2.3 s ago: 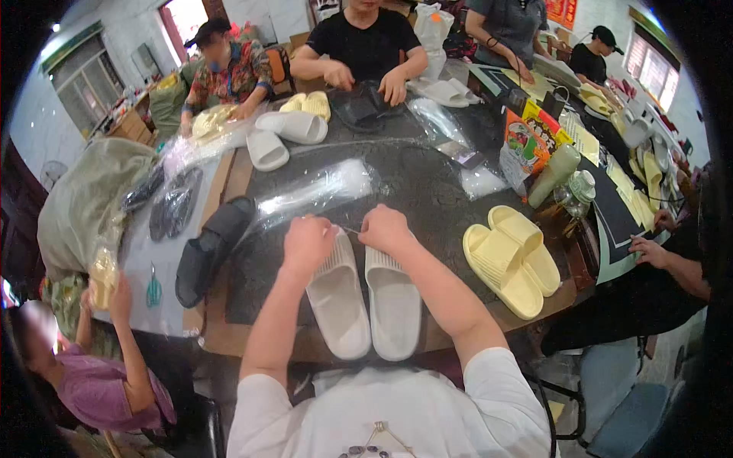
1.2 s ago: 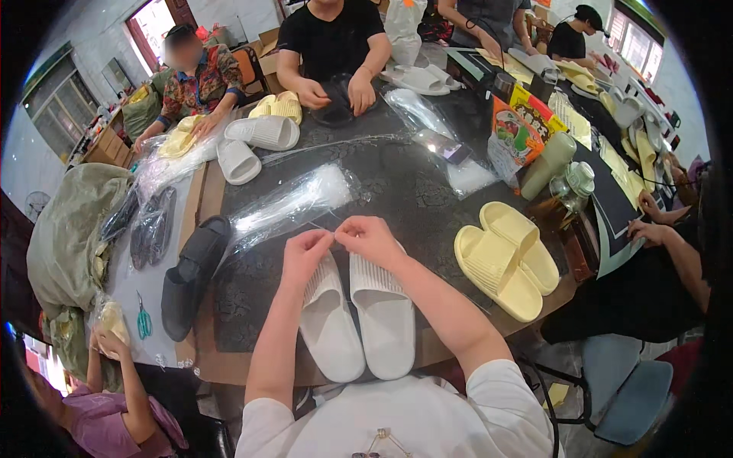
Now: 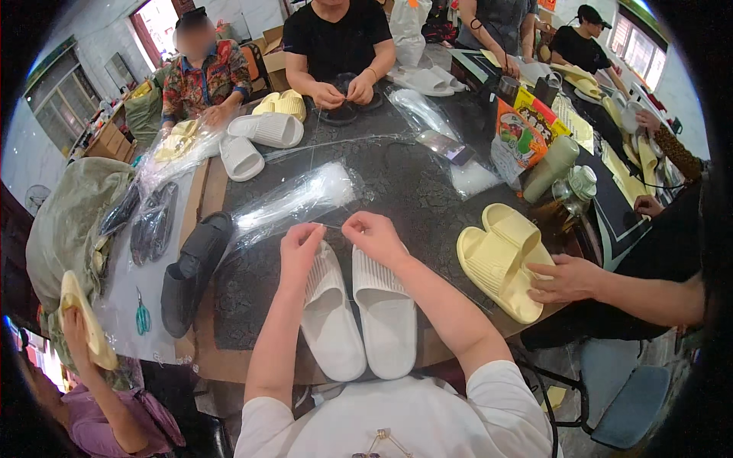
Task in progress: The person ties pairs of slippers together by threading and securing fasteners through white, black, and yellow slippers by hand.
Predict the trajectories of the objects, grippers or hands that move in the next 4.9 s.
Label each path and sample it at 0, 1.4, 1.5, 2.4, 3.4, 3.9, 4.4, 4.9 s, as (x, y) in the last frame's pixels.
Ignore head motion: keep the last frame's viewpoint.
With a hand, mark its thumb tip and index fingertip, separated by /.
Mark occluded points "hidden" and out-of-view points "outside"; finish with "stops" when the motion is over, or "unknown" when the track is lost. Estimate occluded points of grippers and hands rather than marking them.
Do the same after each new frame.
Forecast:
white slipper: (331, 315) (331, 315) (331, 315) (331, 315) (331, 315) (331, 315) (357, 325) (488, 265)
white slipper: (386, 313) (386, 313) (386, 313) (386, 313) (386, 313) (386, 313) (401, 293) (521, 235)
thin clear plastic fastener: (333, 227) (338, 231) (340, 232) (338, 230) (338, 226) (340, 278) (353, 231) hidden
left hand: (325, 232)/(324, 230) (329, 235)/(328, 231) (335, 238)/(335, 234) (332, 236)/(332, 233) (326, 229)/(327, 228) (323, 229)/(326, 230) (350, 240)/(356, 234) (341, 227)/(341, 220)
right hand: (346, 230)/(348, 229) (345, 231)/(348, 230) (343, 234)/(345, 233) (344, 234)/(345, 232) (349, 228)/(351, 227) (361, 313)/(373, 302) (375, 302)/(387, 294) (515, 244)/(526, 242)

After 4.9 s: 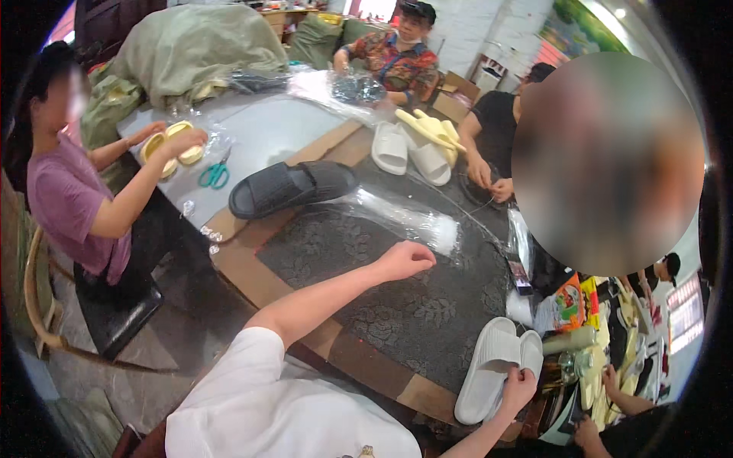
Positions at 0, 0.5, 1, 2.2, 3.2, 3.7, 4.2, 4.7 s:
white slipper: (527, 364) (527, 368) (560, 320) stops
black slipper: (314, 182) (325, 183) (325, 189) (426, 302) (418, 294) stops
black slipper: (265, 192) (264, 192) (264, 204) (374, 325) stops
smartphone: (519, 275) (519, 275) (519, 275) (519, 275) (514, 295) (511, 289) stops
left hand: (430, 266)/(431, 262) (328, 202)/(315, 174) (321, 181)/(295, 160) (388, 299)/(395, 294) unknown
right hand: (512, 370)/(518, 375) (492, 368)/(506, 360) (467, 338)/(471, 333) (519, 287)/(519, 287) (533, 278)/(528, 281) (536, 281)/(530, 279) (525, 292)/(521, 290) (526, 294)/(522, 294)

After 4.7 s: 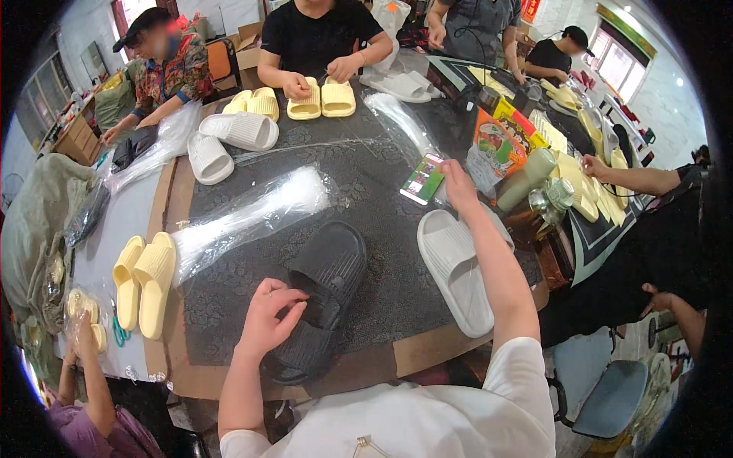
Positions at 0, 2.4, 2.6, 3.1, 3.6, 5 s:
right hand: (447, 166)/(443, 167) (444, 167)/(440, 167) (453, 162)/(447, 161) (460, 161)/(452, 161) (446, 169)/(441, 174) (425, 182)/(422, 184)

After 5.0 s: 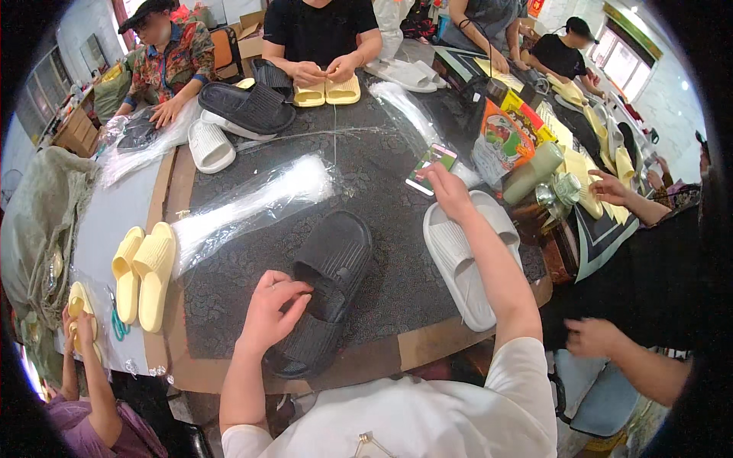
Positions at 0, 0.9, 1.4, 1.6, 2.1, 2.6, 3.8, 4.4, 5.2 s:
right hand: (432, 172)/(427, 174) (473, 133)/(461, 133) (464, 149)/(456, 152) (455, 151)/(449, 154) (452, 154)/(446, 159) (472, 152)/(463, 156) (464, 154)/(456, 159) (472, 136)/(463, 140) (447, 158)/(446, 161)

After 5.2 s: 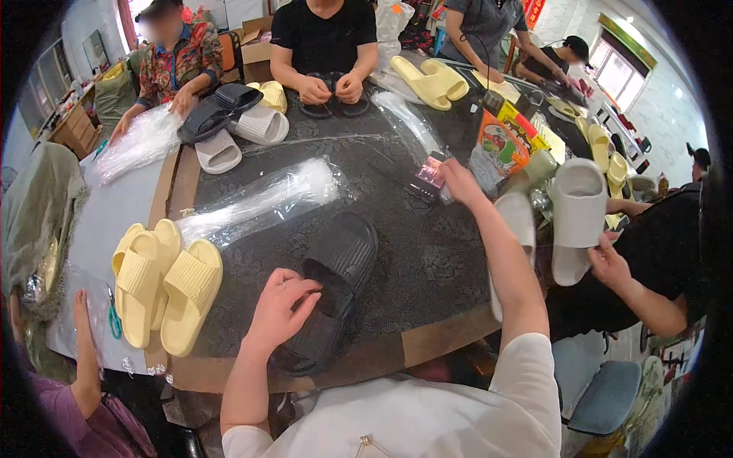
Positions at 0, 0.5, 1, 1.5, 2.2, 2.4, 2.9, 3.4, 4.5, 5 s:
left hand: (316, 298)/(317, 289) (314, 297)/(314, 287) (313, 297)/(312, 289) (309, 297)/(311, 288) (309, 298)/(310, 289) (309, 299)/(311, 289) (310, 299)/(311, 288) (311, 299)/(312, 290) (471, 362)/(457, 362) (464, 362)/(444, 368)
right hand: (444, 165)/(443, 168) (395, 191)/(394, 183) (454, 206)/(456, 205) (461, 206)/(463, 205) (455, 212)/(458, 207) (445, 223)/(443, 215) (443, 220)/(439, 213) (443, 218)/(439, 213) (448, 210)/(443, 208) (440, 219)/(437, 215)

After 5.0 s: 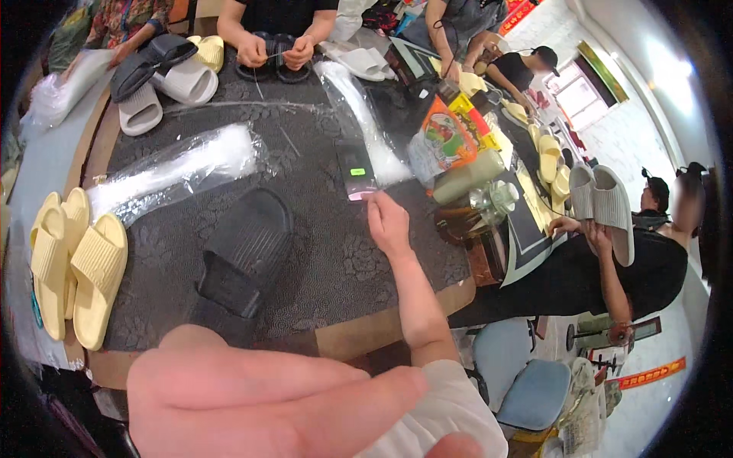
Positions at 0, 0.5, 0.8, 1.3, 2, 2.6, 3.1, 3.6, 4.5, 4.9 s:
black slipper: (249, 244) (249, 244) (249, 244) (249, 244) (252, 235) (252, 303) (249, 303) (249, 303) (278, 291) (323, 292)
black slipper: (221, 317) (221, 317) (221, 317) (214, 313) (206, 308) (173, 317) (170, 314) (170, 314) (192, 314) (218, 328)
smartphone: (356, 169) (356, 169) (356, 169) (356, 169) (356, 169) (356, 169) (372, 163) (405, 168) (399, 171) (399, 171)
left hand: (388, 434)/(360, 444) (266, 439)/(238, 450) outside (311, 332)/(324, 263) (234, 329)/(251, 294) (200, 355)/(210, 352) (205, 356)/(210, 352) (207, 354)/(211, 330) (230, 332)/(195, 296) (191, 312)/(201, 282)
right hand: (373, 202)/(369, 197) (377, 197)/(373, 197) (377, 196)/(373, 194) (393, 192)/(389, 190) (344, 215)/(344, 213) (356, 201)/(393, 185) (360, 190)/(396, 182) (382, 188)/(413, 180) (302, 295)/(300, 264) (315, 252)/(303, 242)

